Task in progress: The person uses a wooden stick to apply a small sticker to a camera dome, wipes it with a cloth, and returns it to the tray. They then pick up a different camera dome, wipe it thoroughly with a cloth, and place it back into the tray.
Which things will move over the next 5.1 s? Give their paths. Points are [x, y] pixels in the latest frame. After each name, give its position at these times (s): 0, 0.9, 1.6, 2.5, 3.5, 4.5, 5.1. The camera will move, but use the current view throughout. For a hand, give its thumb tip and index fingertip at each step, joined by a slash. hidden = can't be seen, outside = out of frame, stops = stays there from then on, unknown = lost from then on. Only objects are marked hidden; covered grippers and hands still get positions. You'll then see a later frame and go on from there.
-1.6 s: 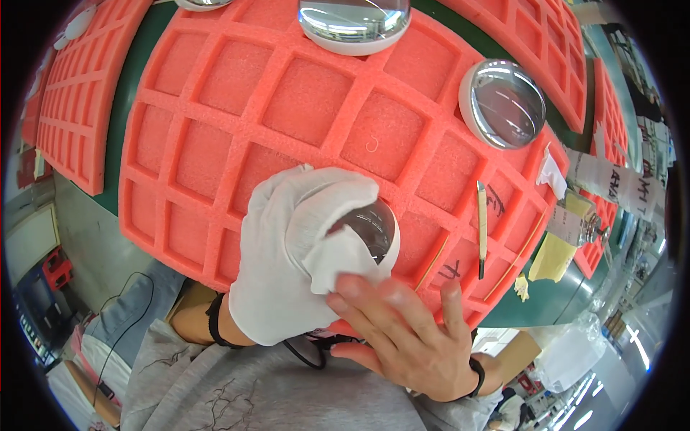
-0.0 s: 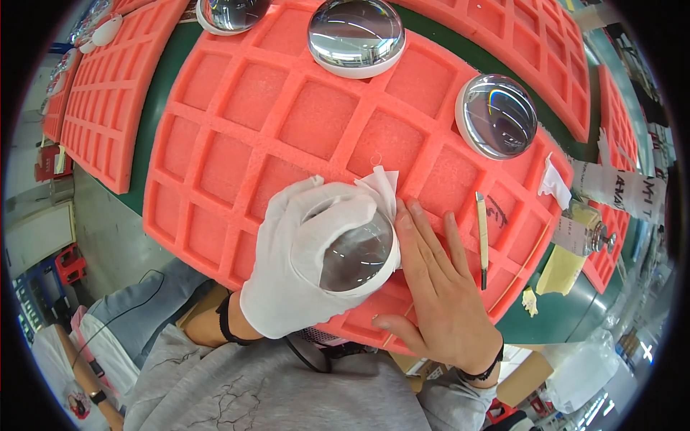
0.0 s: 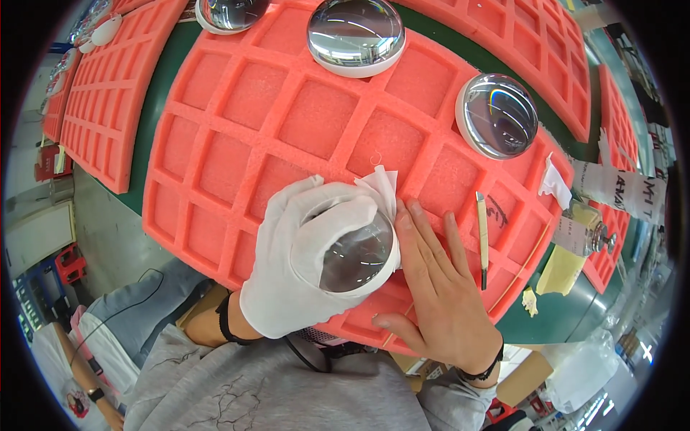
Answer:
white camera dome with clear top: [347, 246] [365, 262] [370, 269] [371, 281] [329, 301] [352, 295] [346, 293]
white wiping cloth: [385, 199] hidden [394, 206] [410, 248] [467, 232] [503, 292] [500, 261]
left hand: [373, 256]/[368, 204] [373, 268]/[391, 235] [371, 274]/[396, 221] [386, 304]/[399, 231] [293, 364]/[363, 233] [348, 338]/[374, 251] [343, 341]/[369, 252]

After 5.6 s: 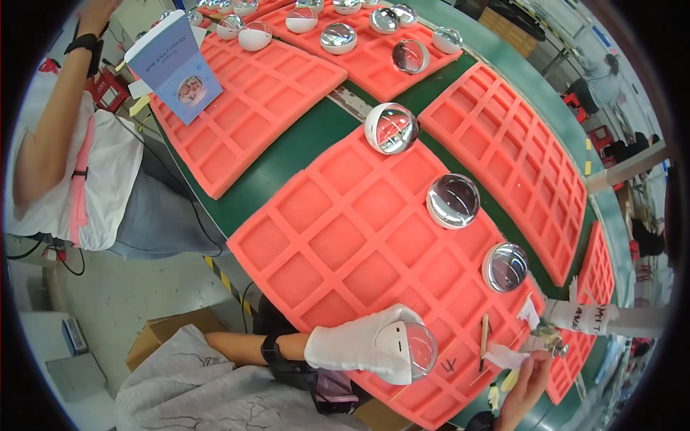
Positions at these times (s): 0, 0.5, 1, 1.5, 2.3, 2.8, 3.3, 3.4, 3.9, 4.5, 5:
white camera dome with clear top: [408, 350] [385, 342] [395, 345] [381, 337] [413, 337] [405, 341] [407, 342] [406, 337] [408, 354] [391, 325] [378, 323]
white wiping cloth: [505, 357] [550, 391] [549, 354] [546, 340] [546, 340] [546, 340] [548, 347] [564, 361] [438, 387] [386, 353] [373, 355]
left hand: [405, 372]/[421, 327] [381, 374]/[407, 325] [394, 357]/[406, 319] [385, 368]/[402, 317] [408, 351]/[427, 323] [394, 353]/[422, 324] [403, 350]/[424, 321] [397, 348]/[419, 318] [406, 370]/[429, 322] [393, 314]/[410, 299] [365, 284]/[402, 288]
right hand: [525, 360]/[523, 359] [581, 384]/[584, 372] [560, 350]/[564, 342] [580, 338]/[590, 315] [548, 330]/[578, 287] [558, 336]/[583, 306] [563, 344]/[577, 325] [573, 358]/[585, 340] [470, 421]/[483, 357] [375, 403]/[423, 300] [331, 395]/[411, 302]

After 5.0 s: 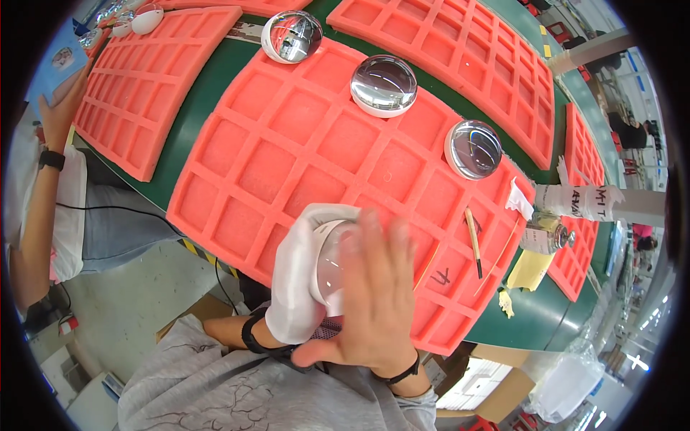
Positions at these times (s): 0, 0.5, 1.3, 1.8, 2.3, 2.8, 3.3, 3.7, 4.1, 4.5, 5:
white camera dome with clear top: [332, 262] [332, 263] [333, 265] [373, 257] [337, 321] [342, 284] [352, 273] [359, 257] [338, 235] [330, 261] [321, 294]
white wiping cloth: [335, 303] [340, 297] [349, 289] [340, 294] [331, 299] [381, 278] [406, 293] [395, 298] [383, 295] [367, 292] [341, 286]
left hand: [292, 221]/[351, 212] [345, 258]/[345, 215] [342, 261]/[351, 219] [323, 242]/[358, 225] [341, 292]/[337, 242] [360, 313]/[337, 226] [342, 273]/[332, 226] [388, 271]/[385, 230] [322, 247]/[327, 203] [328, 242]/[340, 205] [311, 250]/[328, 234]
right hand: [297, 366]/[354, 226] [263, 368]/[295, 218] [286, 358]/[367, 216] [263, 353]/[299, 250] [293, 373]/[311, 219] [334, 365]/[370, 207] [283, 370]/[304, 285] [253, 343]/[288, 252] [244, 323]/[306, 222] [227, 322]/[303, 192] [350, 386]/[323, 180]

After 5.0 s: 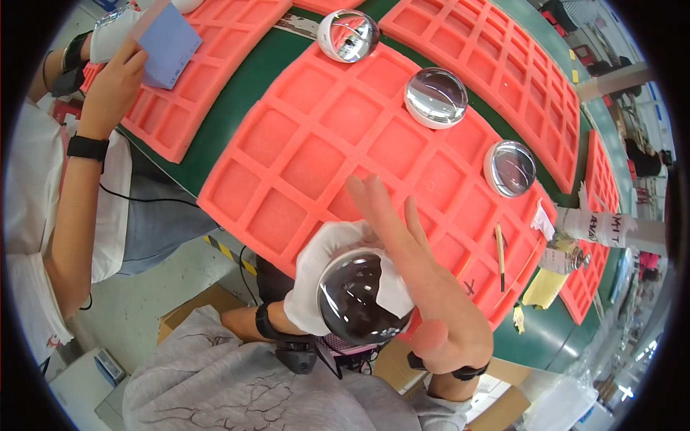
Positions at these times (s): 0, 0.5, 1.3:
white camera dome with clear top: [361, 296] [374, 276] [386, 264]
white wiping cloth: [395, 289] [374, 324] hidden
left hand: [356, 252]/[372, 237] [342, 223]/[384, 218] [317, 235]/[392, 239]
right hand: [414, 383]/[383, 185] [314, 384]/[424, 270] [301, 377]/[334, 257]

